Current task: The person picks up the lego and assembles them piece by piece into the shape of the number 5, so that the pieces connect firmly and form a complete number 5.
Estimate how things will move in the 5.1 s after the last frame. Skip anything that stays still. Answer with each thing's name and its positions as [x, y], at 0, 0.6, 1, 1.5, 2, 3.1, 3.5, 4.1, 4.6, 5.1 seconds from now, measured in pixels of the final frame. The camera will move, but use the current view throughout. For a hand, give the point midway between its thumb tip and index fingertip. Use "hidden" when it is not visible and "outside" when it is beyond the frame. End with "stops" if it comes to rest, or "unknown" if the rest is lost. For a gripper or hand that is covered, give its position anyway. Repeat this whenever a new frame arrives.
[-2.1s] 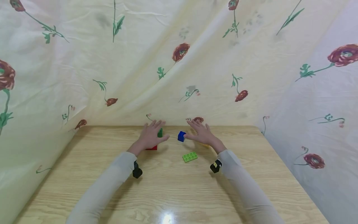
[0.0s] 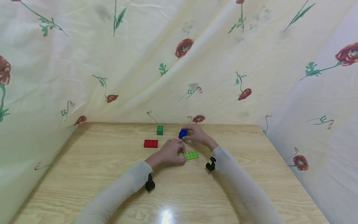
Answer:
blue square lego brick: [183, 134] [183, 134] [183, 134] [183, 134] [183, 134] [186, 135] [190, 135] [193, 135] stops
right hand: [188, 133] [187, 135] [188, 135] [189, 135] [189, 135] [192, 134] [196, 134] [199, 134] stops

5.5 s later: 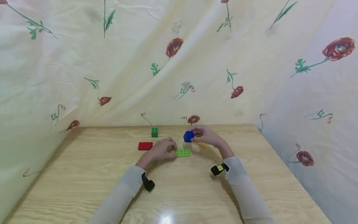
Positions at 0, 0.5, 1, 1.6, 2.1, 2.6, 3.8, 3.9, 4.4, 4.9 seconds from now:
blue square lego brick: [189, 136] [188, 139] [187, 142] [187, 143] [187, 143] [187, 145] [187, 147] stops
right hand: [195, 136] [196, 139] [194, 140] [195, 141] [194, 141] [194, 143] [194, 146] stops

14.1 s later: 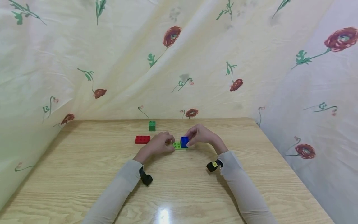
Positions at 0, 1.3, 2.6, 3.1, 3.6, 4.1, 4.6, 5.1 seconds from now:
yellow flat lego plate: hidden [197, 132] [199, 135] [199, 134] [198, 136] [199, 138] [195, 133] [189, 128]
right hand: [192, 142] [194, 135] [207, 136] [207, 137] [207, 139] [208, 140] [204, 135] [198, 130]

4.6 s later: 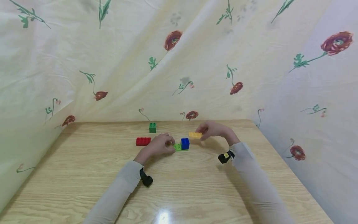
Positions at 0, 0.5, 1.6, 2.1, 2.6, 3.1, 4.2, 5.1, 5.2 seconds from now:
yellow flat lego plate: [195, 135] [189, 130] [183, 132] [181, 136] [181, 137] stops
right hand: [204, 137] [198, 132] [191, 135] [190, 138] stops

